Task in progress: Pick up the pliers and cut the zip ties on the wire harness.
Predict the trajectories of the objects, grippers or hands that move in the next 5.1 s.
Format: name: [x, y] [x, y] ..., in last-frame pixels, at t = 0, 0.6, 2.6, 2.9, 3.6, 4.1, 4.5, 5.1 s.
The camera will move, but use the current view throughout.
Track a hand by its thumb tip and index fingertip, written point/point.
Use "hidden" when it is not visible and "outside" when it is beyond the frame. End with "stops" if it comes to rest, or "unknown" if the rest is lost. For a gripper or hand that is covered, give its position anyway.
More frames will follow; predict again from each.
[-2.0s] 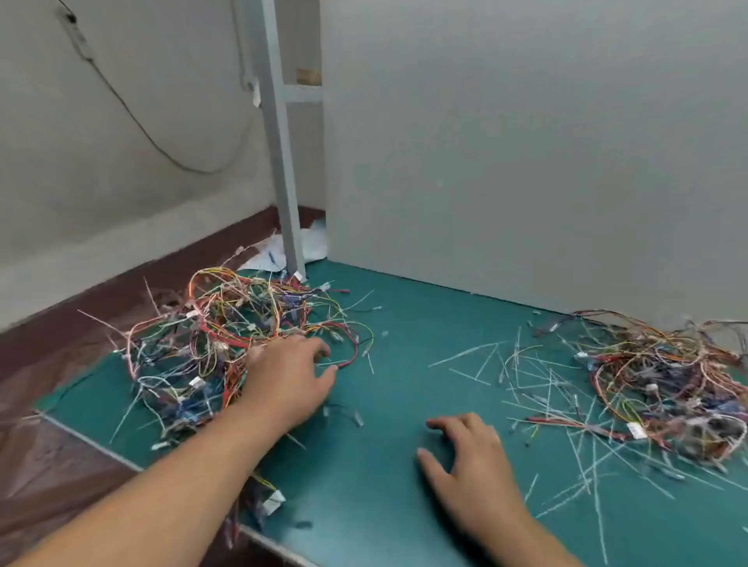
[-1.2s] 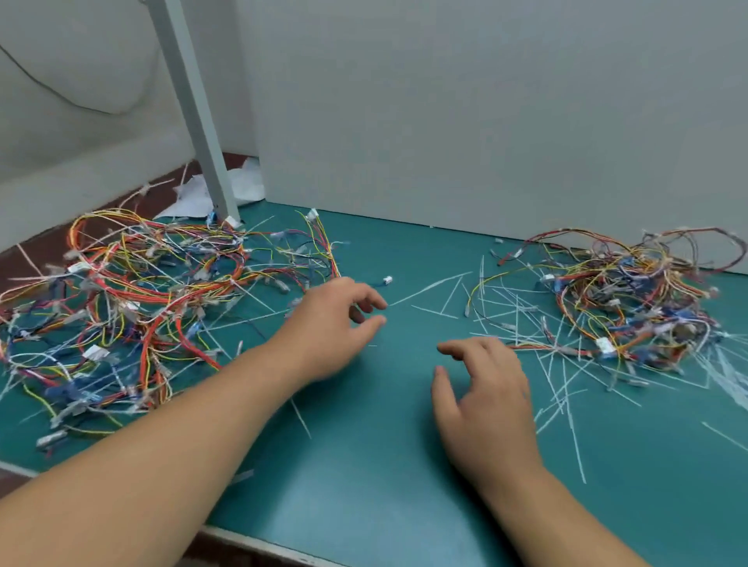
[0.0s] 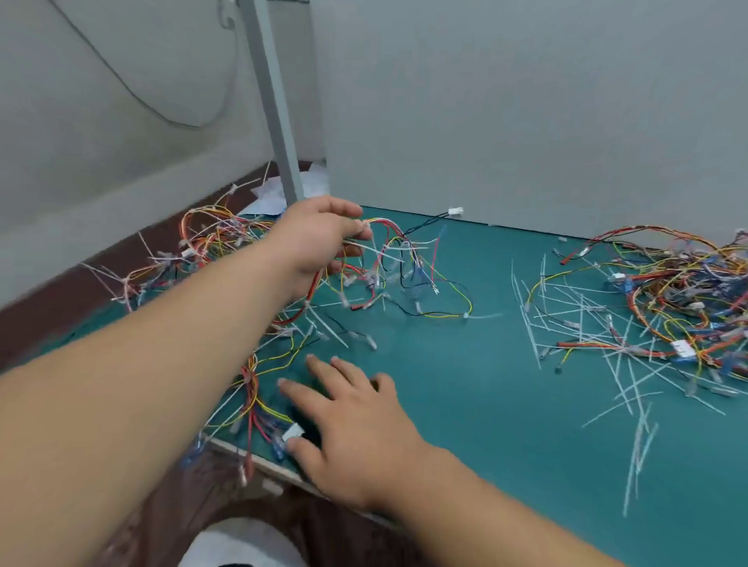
red and yellow wire harness: [356, 243] [381, 300] [480, 331] [468, 327] [470, 320] [497, 309] [541, 320] [550, 333]
green-handled cutting pliers: hidden hidden outside outside [628, 307] [633, 312] [602, 312] [613, 308]
left hand: [358, 225]/[360, 214] [392, 324]/[389, 310] [496, 319]/[504, 323] [486, 315]/[492, 327] [483, 310]/[488, 320] [502, 254]/[506, 262] [523, 304]/[535, 277] [553, 357]/[548, 323]
right hand: [286, 438]/[283, 377] [401, 296]/[377, 313] outside outside [595, 298]/[586, 285] [620, 312]/[579, 301] [590, 310]/[547, 300] [597, 304]/[554, 287]

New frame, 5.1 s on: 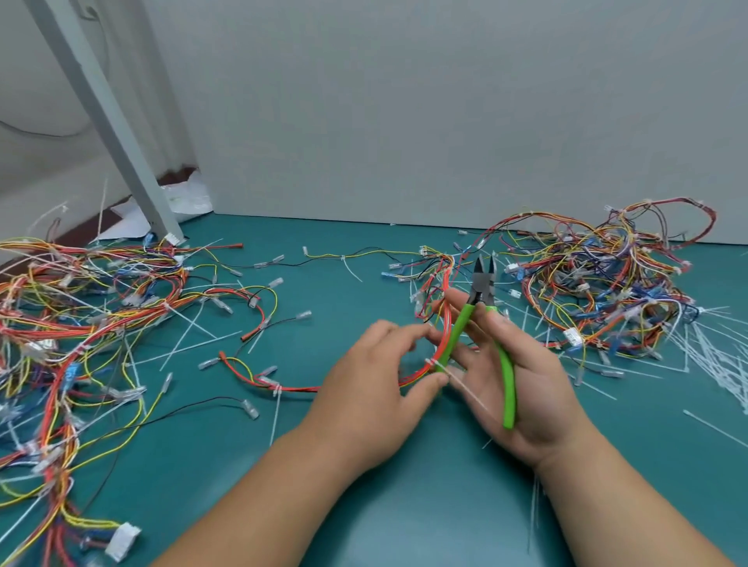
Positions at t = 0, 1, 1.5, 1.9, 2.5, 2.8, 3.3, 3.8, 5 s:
red and yellow wire harness: [437, 351] [381, 296] [379, 301] [387, 301] [401, 303] [401, 302] [401, 302] [405, 302] [407, 301]
green-handled cutting pliers: [480, 327] [435, 346] [434, 345] [440, 338] [436, 340] [436, 338] [436, 335] [442, 334] [446, 335]
left hand: [445, 376]/[439, 335] [377, 297]/[392, 290] [377, 310]/[380, 295] [385, 309]/[391, 295] [397, 312]/[406, 297] [398, 312]/[406, 298] [397, 310]/[404, 299] [402, 311]/[409, 299] [406, 312]/[412, 302]
right hand: [480, 312]/[441, 295] [412, 382]/[421, 330] [412, 383]/[421, 326] [422, 382]/[432, 325] [416, 381]/[432, 315] [417, 378]/[433, 315] [420, 376]/[438, 311] [431, 369]/[442, 309] [441, 363]/[439, 308]

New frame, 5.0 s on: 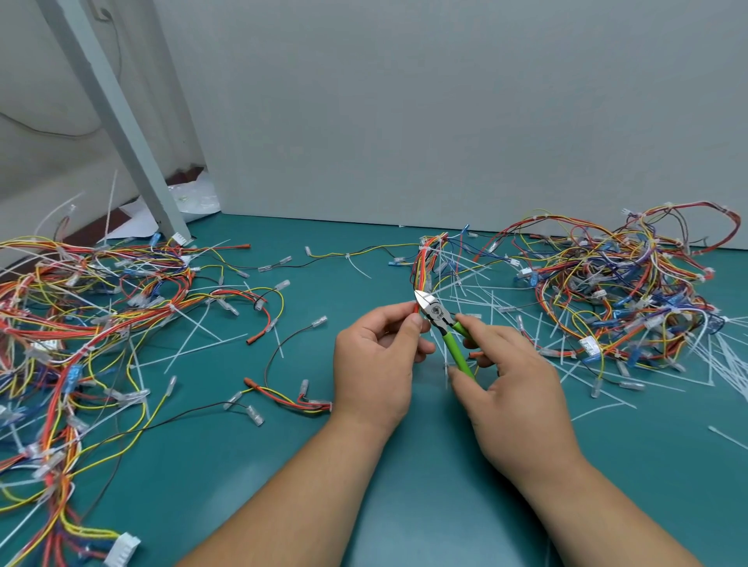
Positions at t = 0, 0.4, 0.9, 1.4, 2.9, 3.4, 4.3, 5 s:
red and yellow wire harness: [417, 306] [414, 304] [441, 312] [470, 311] [473, 315] [471, 327] stops
green-handled cutting pliers: [458, 343] [482, 331] [467, 340] [505, 323] [447, 352] [421, 365] [428, 359] [429, 360]
left hand: [416, 318]/[423, 308] [409, 316]/[415, 307] [434, 327]/[445, 311] [418, 349]/[418, 322] [345, 308]/[355, 320] [362, 318]/[370, 326] [374, 321]/[380, 324] [373, 318]/[384, 319]
right hand: [452, 371]/[451, 314] [450, 355]/[472, 314] [458, 367]/[435, 317] [499, 336]/[473, 296] [429, 394]/[434, 319] [406, 409]/[411, 342] [410, 396]/[417, 339] [417, 397]/[419, 339]

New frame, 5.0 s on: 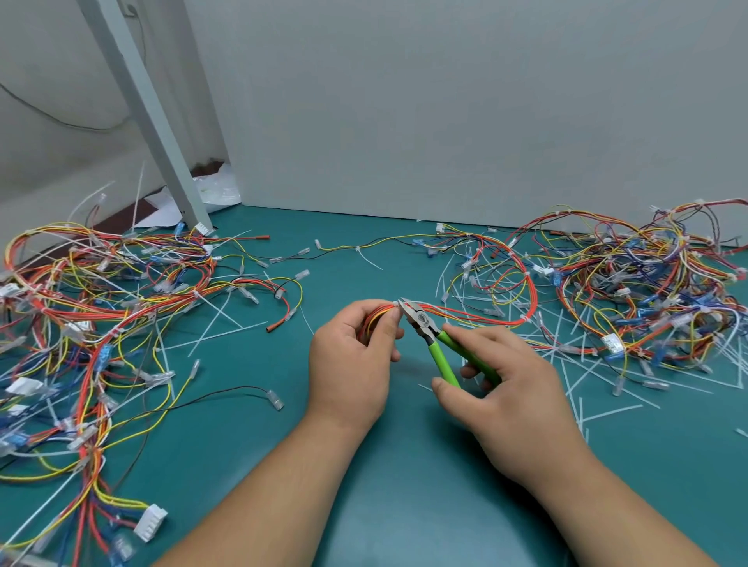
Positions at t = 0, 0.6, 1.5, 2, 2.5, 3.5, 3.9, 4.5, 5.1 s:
red and yellow wire harness: [493, 321] [496, 319] [499, 319] [522, 307] [525, 294] [453, 353] [433, 366] [392, 329] [424, 344]
green-handled cutting pliers: [448, 352] [448, 350] [453, 349] [495, 326] [536, 321] [487, 348] [459, 390] [516, 326] [499, 342]
left hand: [393, 308]/[404, 309] [391, 308]/[400, 314] [391, 308]/[397, 312] [439, 336]/[434, 309] [369, 326]/[389, 294] [316, 274]/[408, 302] [428, 330]/[455, 337] [400, 310]/[415, 307] [428, 337]/[436, 326]
right hand: [434, 388]/[438, 330] [436, 383]/[435, 333] [435, 374]/[438, 336] [490, 342]/[456, 301] [535, 323]/[498, 282] [489, 382]/[436, 324] [459, 416]/[403, 364] [522, 318]/[481, 278] [495, 311]/[472, 304]

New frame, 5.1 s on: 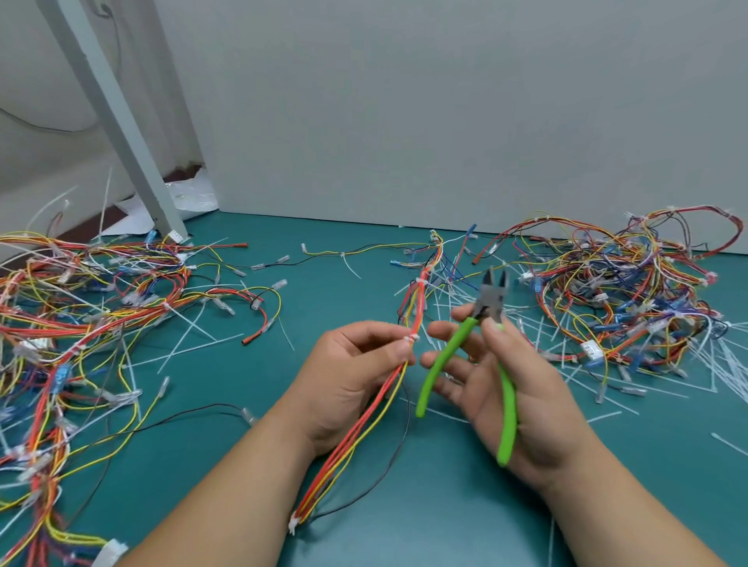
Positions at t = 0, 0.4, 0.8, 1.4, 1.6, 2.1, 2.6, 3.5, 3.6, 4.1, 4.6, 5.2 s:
red and yellow wire harness: [403, 357] [434, 364] [435, 389] [435, 382] [429, 373] [426, 366] [425, 369] [426, 369] [426, 370] [430, 373] [432, 380] [431, 385]
green-handled cutting pliers: [479, 354] [471, 358] [454, 375] [485, 347] [486, 350] [481, 339] [451, 364] [442, 372] [441, 373] [443, 370] [440, 373] [437, 373]
left hand: [408, 349]/[416, 338] [405, 331]/[409, 334] [394, 319]/[408, 332] [399, 332]/[393, 319] [387, 319]/[381, 309] [377, 314]/[375, 304] [376, 317]/[373, 306] [377, 317]/[378, 305] [377, 318]/[378, 305] [382, 323]/[380, 308] [391, 328]/[389, 312] [390, 328]/[387, 313]
right hand: [474, 323]/[451, 315] [454, 348]/[427, 314] [438, 370]/[400, 331] [492, 309]/[445, 297] [506, 360]/[439, 311] [484, 317]/[442, 307] [454, 355]/[422, 351] [440, 366]/[410, 368] [441, 365]/[410, 367] [441, 365]/[412, 363] [439, 366]/[408, 358] [432, 374]/[403, 354]

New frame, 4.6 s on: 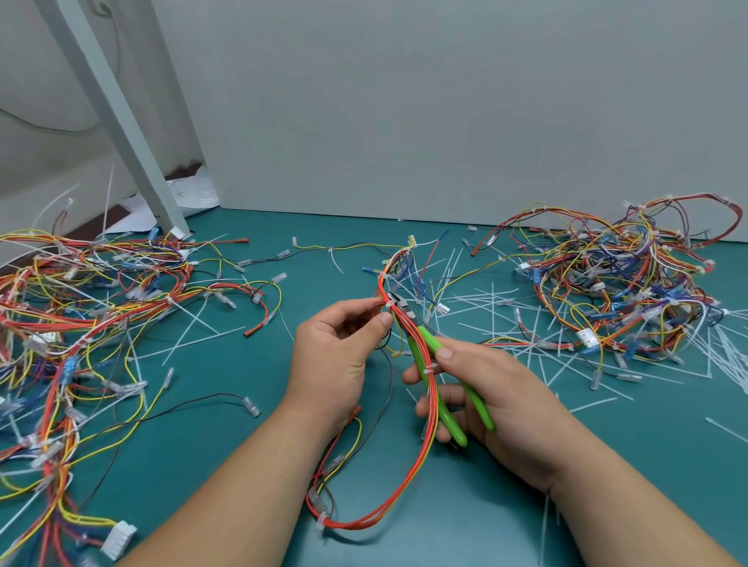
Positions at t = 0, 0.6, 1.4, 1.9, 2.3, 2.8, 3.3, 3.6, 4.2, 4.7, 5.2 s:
red and yellow wire harness: [429, 368] [428, 374] [428, 375] [427, 378] [435, 372] [438, 394] [434, 395] [415, 399] [421, 401] [442, 406] [451, 410]
green-handled cutting pliers: [435, 360] [432, 361] [431, 362] [427, 366] [461, 337] [445, 335] [462, 322] [450, 352] [434, 366] [435, 362] [430, 367]
left hand: [388, 318]/[386, 303] [388, 318]/[384, 304] [387, 318]/[384, 304] [390, 319]/[386, 306] [391, 318]/[387, 306] [396, 323]/[380, 302] [387, 314]/[386, 316] [372, 314]/[379, 317] [379, 306]/[381, 306] [389, 314]/[384, 308] [402, 319]/[392, 312]
right hand: [434, 354]/[404, 346] [427, 362]/[399, 343] [425, 368]/[397, 343] [426, 364]/[402, 370] [456, 342]/[428, 332] [449, 345]/[413, 321] [463, 335]/[430, 305] [462, 343]/[408, 339] [440, 351]/[394, 369] [431, 348]/[400, 348] [422, 355]/[395, 352]

